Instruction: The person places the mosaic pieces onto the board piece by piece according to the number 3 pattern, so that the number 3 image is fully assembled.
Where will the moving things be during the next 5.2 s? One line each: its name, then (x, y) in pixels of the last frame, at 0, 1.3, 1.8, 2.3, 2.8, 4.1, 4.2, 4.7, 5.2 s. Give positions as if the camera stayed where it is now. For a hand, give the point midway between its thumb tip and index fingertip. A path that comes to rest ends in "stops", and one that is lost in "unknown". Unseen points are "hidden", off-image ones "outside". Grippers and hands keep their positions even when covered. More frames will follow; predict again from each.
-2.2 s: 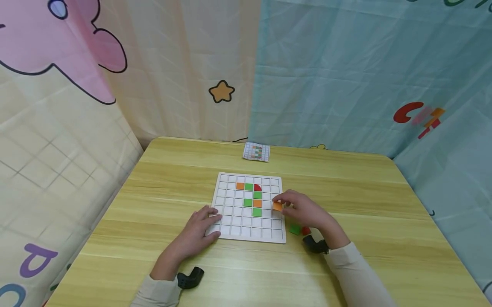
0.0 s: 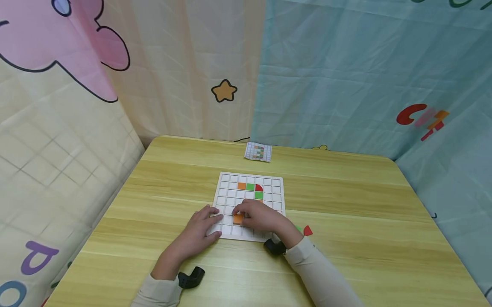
right hand: (235, 220) (236, 221) (236, 221) (236, 220) (246, 215) (296, 230) stops

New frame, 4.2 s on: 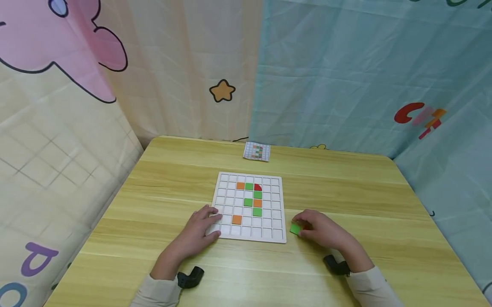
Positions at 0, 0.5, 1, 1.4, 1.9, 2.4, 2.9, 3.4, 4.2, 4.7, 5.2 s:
green square tile: (295, 229) (295, 230) (295, 229) (295, 229) (294, 227) (292, 225) (284, 219) (273, 217) (257, 216) (250, 218) (248, 219)
right hand: (295, 230) (294, 231) (294, 230) (294, 230) (293, 229) (291, 226) (282, 222) (271, 219) (255, 218) (248, 219) (246, 221)

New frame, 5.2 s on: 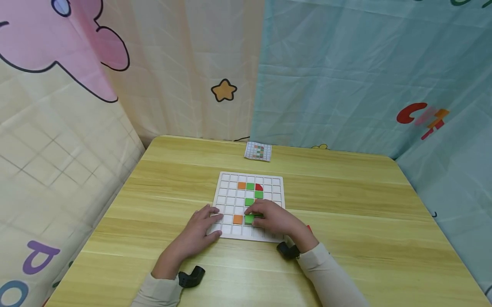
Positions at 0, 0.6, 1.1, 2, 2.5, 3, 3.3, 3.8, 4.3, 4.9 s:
right hand: (247, 220) (246, 221) (246, 221) (250, 219) (269, 221) (288, 223) (299, 226) (305, 231) stops

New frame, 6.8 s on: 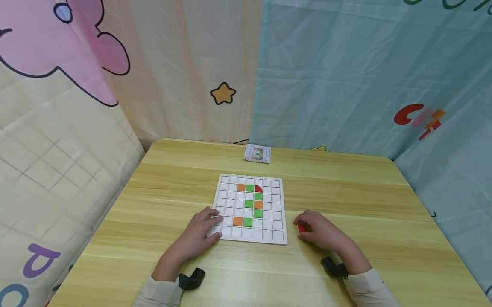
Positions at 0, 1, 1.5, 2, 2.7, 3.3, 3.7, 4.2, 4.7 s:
red quarter-circle tile: (301, 229) (300, 228) (292, 223) (280, 221) (266, 222) (259, 224) stops
right hand: (295, 232) (299, 231) (291, 225) (278, 224) (264, 225) (257, 226) stops

